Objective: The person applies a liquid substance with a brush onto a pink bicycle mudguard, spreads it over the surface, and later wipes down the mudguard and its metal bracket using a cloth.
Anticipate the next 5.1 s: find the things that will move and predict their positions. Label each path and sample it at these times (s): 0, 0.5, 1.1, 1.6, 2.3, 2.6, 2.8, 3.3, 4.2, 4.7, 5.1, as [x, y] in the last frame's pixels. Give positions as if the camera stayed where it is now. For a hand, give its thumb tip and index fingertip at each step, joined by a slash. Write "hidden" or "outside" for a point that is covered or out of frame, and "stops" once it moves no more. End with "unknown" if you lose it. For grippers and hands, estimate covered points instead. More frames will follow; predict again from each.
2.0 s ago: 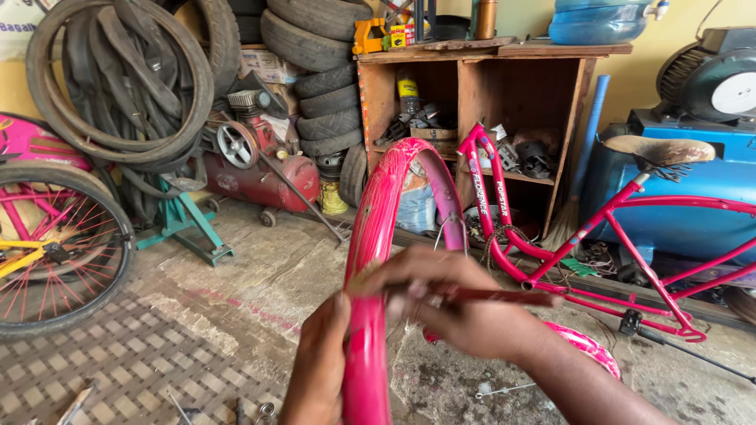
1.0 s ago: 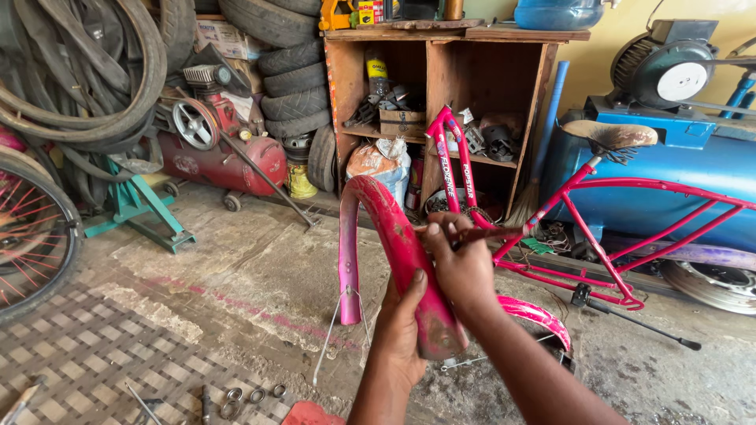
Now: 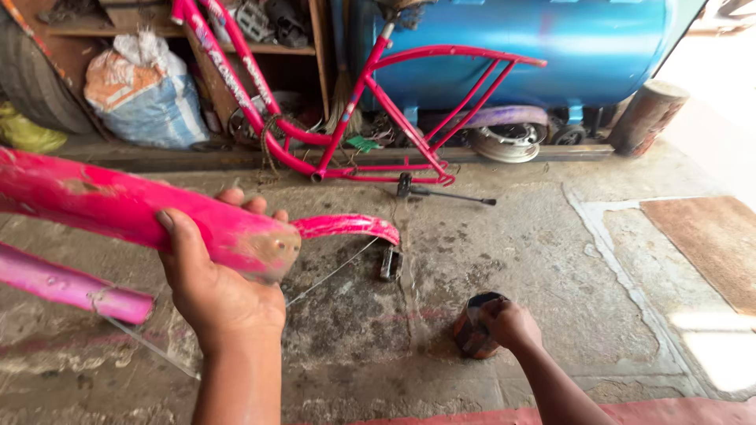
pink bicycle mudguard with wire stays: [65, 195] [5, 173] outside outside outside outside outside outside outside outside outside
paintbrush with dark red handle: [496, 309] [556, 327] [354, 182] [44, 183] [89, 363] outside [15, 232] [112, 310] [126, 300] [81, 300] [55, 303]
left hand: [163, 213]/[184, 192] [96, 227]/[170, 185] [28, 261]/[114, 234] outside/[111, 233] outside/[106, 182] outside/[122, 189] outside/[122, 186] outside/[85, 209] outside outside outside
right hand: [478, 312]/[484, 307] [571, 311]/[563, 319] [308, 198]/[291, 171] [50, 211]/[18, 191] [64, 371]/[14, 395] outside [43, 294]/[1, 306] [90, 310]/[47, 323] [102, 334]/[79, 305] [79, 354]/[34, 338] [59, 336]/[21, 317]

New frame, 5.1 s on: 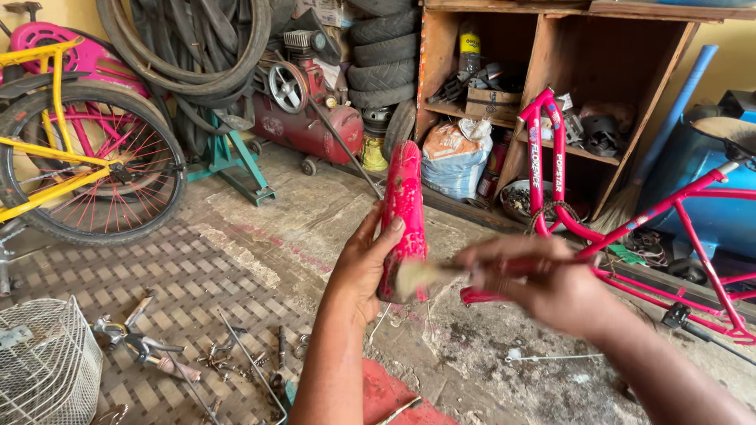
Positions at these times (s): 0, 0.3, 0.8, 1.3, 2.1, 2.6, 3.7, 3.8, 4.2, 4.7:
pink bicycle mudguard with wire stays: [405, 183] [411, 181] [431, 187] [419, 193] [424, 192] [417, 183] [410, 171] [408, 171] [400, 174] [389, 180]
paintbrush with dark red handle: [484, 268] [494, 251] [475, 247] [465, 207] [435, 264] [474, 296] [559, 221] [554, 221] [534, 239] [536, 235]
left hand: [399, 222]/[393, 200] [407, 223]/[418, 210] [400, 239]/[402, 220] [393, 279]/[387, 241] [353, 227]/[381, 235] [389, 228]/[401, 223] [479, 203]/[474, 209] [476, 200]/[470, 208] [479, 196]/[475, 204] [462, 194]/[460, 204]
right hand: [478, 286]/[464, 266] [478, 280]/[461, 266] [465, 251]/[448, 232] [449, 213]/[436, 207] [429, 282]/[413, 272] [459, 318]/[439, 304] [514, 257]/[516, 248] [514, 234]/[512, 216] [533, 255]/[510, 233] [530, 250]/[516, 232]

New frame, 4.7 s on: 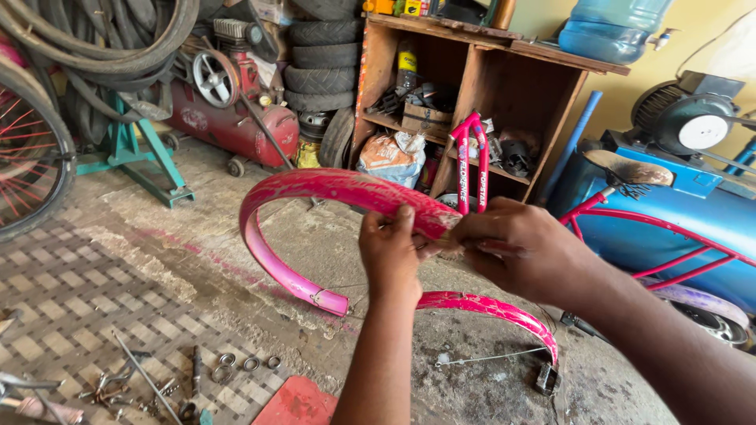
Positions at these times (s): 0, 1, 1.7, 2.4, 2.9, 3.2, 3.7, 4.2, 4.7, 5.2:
pink bicycle mudguard with wire stays: [331, 185] [328, 179] [326, 182] [324, 183] [333, 184] [343, 184] [361, 184] [354, 186] [378, 209] [388, 215]
paintbrush with dark red handle: [475, 244] [483, 224] [441, 248] [443, 255] [473, 257] [442, 269] [449, 264] [473, 241] [438, 168] [472, 228]
left hand: [405, 203]/[401, 213] [379, 210]/[376, 216] [316, 215]/[335, 206] [303, 218]/[326, 212] [314, 217]/[335, 212] [323, 219]/[342, 214] [341, 220]/[363, 214] [331, 219]/[350, 213] [353, 246]/[370, 243] [386, 287]/[348, 274]
right hand: [469, 259]/[457, 241] [449, 244]/[442, 229] [405, 266]/[400, 251] [409, 271]/[401, 257] [418, 271]/[412, 256] [414, 291]/[399, 278] [415, 292]/[404, 282] [429, 261]/[422, 248] [402, 185]/[399, 176] [445, 211]/[435, 204]

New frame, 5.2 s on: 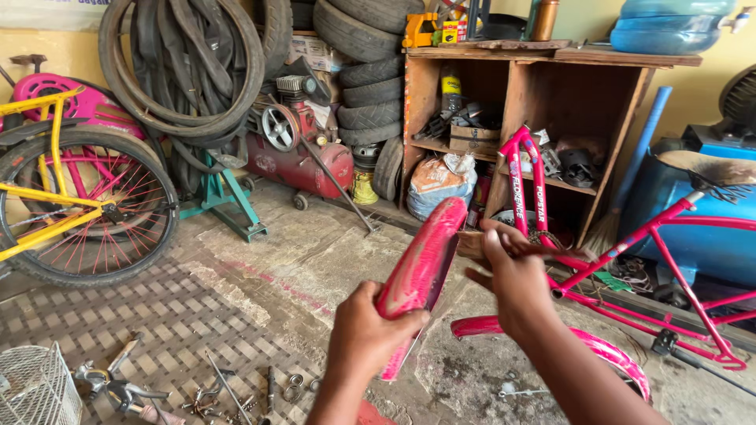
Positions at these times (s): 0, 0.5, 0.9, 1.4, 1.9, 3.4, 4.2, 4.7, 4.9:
pink bicycle mudguard with wire stays: [430, 242] [431, 191] [387, 253] [451, 339] [489, 328] [538, 393] [537, 419] [607, 365] [599, 373]
paintbrush with dark red handle: [520, 249] [515, 129] [475, 284] [614, 342] [754, 310] outside [624, 345] [522, 272] [539, 259]
left hand: [430, 313]/[396, 300] [434, 341]/[404, 314] [329, 194]/[306, 190] [283, 207]/[285, 227] [464, 242]/[444, 242] [560, 327]/[533, 319] [527, 287]/[497, 272] [457, 277]/[459, 250] [455, 275]/[463, 246]
right hand: [489, 234]/[480, 227] [437, 133]/[437, 129] [448, 306]/[433, 271] [593, 334]/[563, 317] [693, 309]/[693, 307] outside [665, 354]/[645, 342] [519, 263]/[516, 262] [527, 262]/[526, 257]

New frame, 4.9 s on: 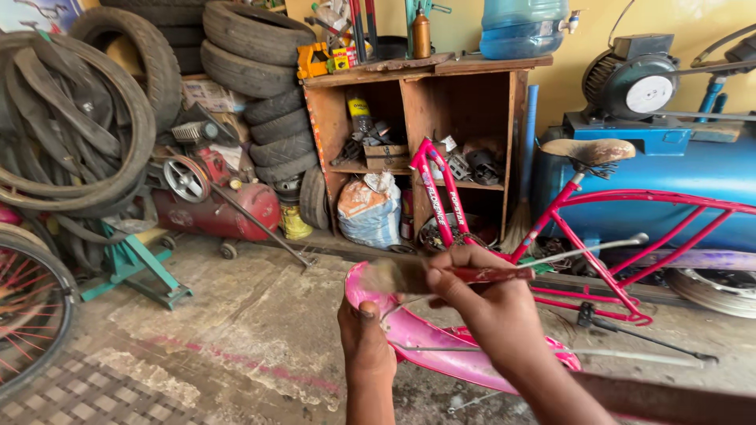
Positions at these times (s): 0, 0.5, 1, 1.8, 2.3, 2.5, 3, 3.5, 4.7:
pink bicycle mudguard with wire stays: [520, 378] [457, 408] [429, 418] [533, 365] [522, 386] [524, 390] [526, 375] [545, 369] [475, 327]
paintbrush with dark red handle: [443, 276] [441, 294] [472, 268] [424, 295] [439, 270] [445, 311] [435, 303] [550, 260] [475, 308]
left hand: [365, 313]/[379, 275] [378, 269]/[393, 269] [440, 282]/[441, 278] [349, 274]/[371, 258] [355, 281]/[376, 258] [356, 278]/[379, 257] [364, 269]/[377, 259] [372, 244]/[374, 253] [333, 244]/[353, 252]
right hand: [433, 282]/[432, 277] [422, 301]/[420, 288] [444, 281]/[440, 274] [427, 307]/[424, 296] [427, 286]/[423, 278] [424, 313]/[423, 311] [433, 318]/[430, 311] [539, 263]/[529, 251] [478, 349]/[462, 303]

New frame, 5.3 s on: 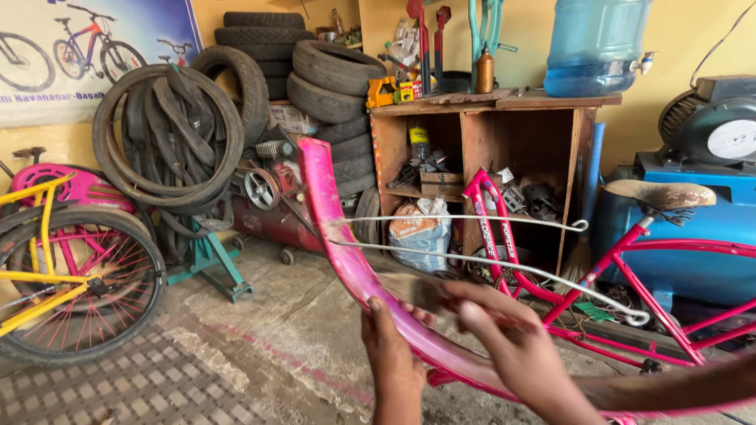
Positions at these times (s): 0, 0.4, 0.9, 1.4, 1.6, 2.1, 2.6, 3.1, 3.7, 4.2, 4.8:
pink bicycle mudguard with wire stays: [472, 372] [472, 383] [473, 379] [486, 388] [487, 387] [480, 361] [497, 372] [517, 384] [522, 381] [505, 377] [477, 364]
paintbrush with dark red handle: [455, 300] [457, 324] [458, 310] [459, 337] [502, 352] [506, 331] [497, 341] [536, 334] [522, 339] [522, 349] [509, 351]
left hand: [373, 298]/[388, 294] [365, 305]/[389, 285] [379, 297]/[403, 289] [382, 296]/[396, 287] [377, 294]/[383, 282] [385, 274]/[399, 271] [391, 282]/[404, 281] [393, 282]/[400, 285] [381, 289]/[395, 281] [408, 286]/[413, 290] [409, 287]/[407, 291]
right hand: [466, 307]/[450, 285] [453, 313]/[441, 316] [436, 320]/[433, 300] [457, 347]/[453, 335] [491, 358]/[479, 334] [511, 320]/[502, 326] [475, 327]/[476, 335] [521, 336]/[521, 330] [550, 328]/[538, 340] [507, 350]/[503, 340] [503, 357]/[494, 344]

